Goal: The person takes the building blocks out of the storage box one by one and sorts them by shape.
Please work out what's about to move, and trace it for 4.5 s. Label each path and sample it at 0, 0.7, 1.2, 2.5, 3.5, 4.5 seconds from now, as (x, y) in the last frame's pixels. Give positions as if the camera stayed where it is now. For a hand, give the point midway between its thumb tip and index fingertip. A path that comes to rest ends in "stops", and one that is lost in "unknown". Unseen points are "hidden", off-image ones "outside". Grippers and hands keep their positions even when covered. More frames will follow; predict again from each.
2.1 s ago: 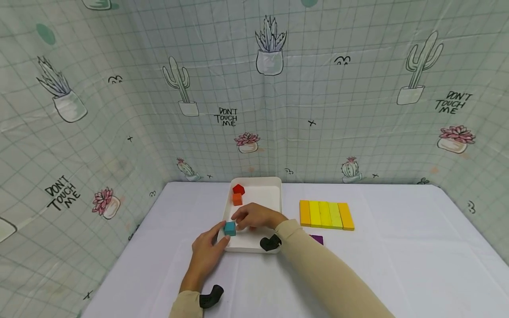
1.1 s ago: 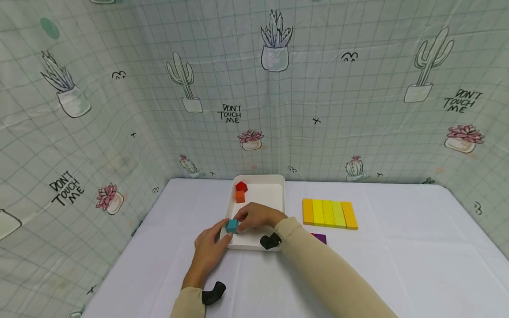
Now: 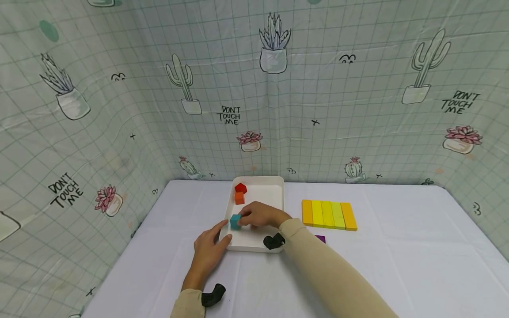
teal cube: (235, 222) (242, 215) (246, 206) (267, 205) (292, 205) (315, 219)
right hand: (240, 222) (246, 215) (250, 205) (270, 203) (294, 204) (318, 217)

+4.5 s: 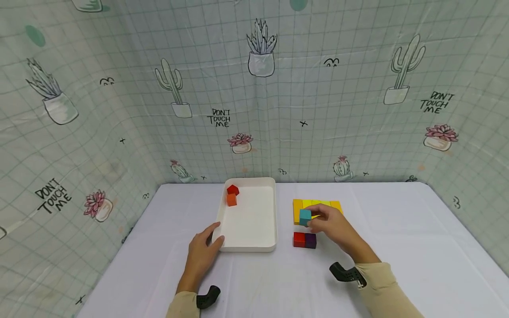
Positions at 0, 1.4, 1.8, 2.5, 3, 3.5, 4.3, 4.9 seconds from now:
teal cube: (305, 217) (322, 236) stops
right hand: (308, 215) (324, 233) (323, 236) (319, 238) (316, 236) (316, 237) (317, 214) (285, 200)

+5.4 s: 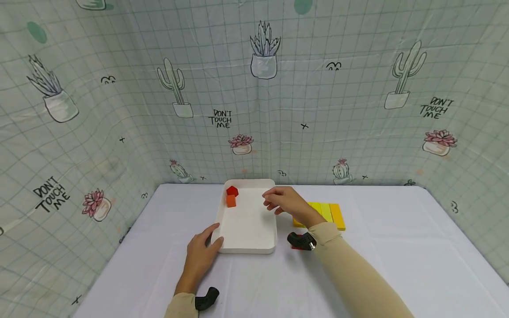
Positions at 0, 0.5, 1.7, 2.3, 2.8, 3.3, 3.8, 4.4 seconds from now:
orange cube: (231, 201) (231, 201) (231, 201) (231, 201) (230, 201) (229, 202) (231, 202) (242, 200)
right hand: (265, 196) (251, 195) (245, 200) (238, 199) (236, 200) (234, 202) (235, 200) (244, 196)

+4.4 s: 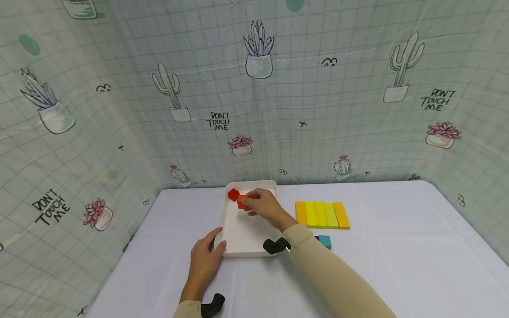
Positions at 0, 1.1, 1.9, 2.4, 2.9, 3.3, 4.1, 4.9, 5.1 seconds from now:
orange cube: (243, 202) (270, 207) (286, 214) (295, 218) (306, 220) (314, 220) (331, 227) (336, 238) (336, 240)
right hand: (245, 198) (273, 203) (289, 209) (299, 212) (309, 214) (318, 214) (334, 221) (339, 233) (338, 235)

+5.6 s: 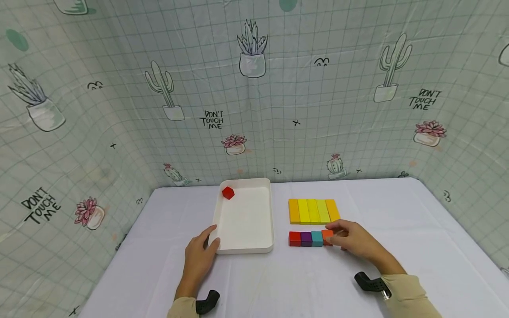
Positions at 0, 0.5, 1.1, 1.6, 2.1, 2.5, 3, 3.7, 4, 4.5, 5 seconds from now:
right hand: (326, 232) (322, 235) (322, 234) (328, 220) (310, 203) (290, 198) (270, 194) (251, 193) (249, 192) (244, 194) (241, 194)

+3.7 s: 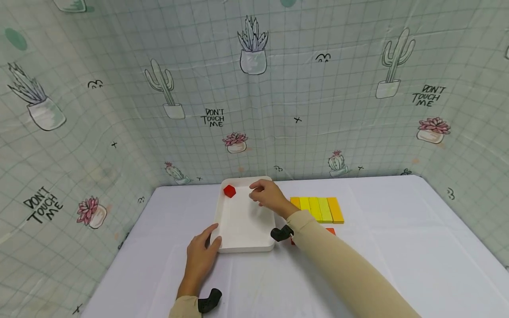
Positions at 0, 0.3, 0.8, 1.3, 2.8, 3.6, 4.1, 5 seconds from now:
red cube: (229, 191) (229, 191) (229, 191) (229, 191) (228, 190) (229, 191) (230, 191) (240, 189)
right hand: (252, 191) (251, 190) (245, 192) (242, 192) (234, 188) (234, 191) (235, 191) (245, 187)

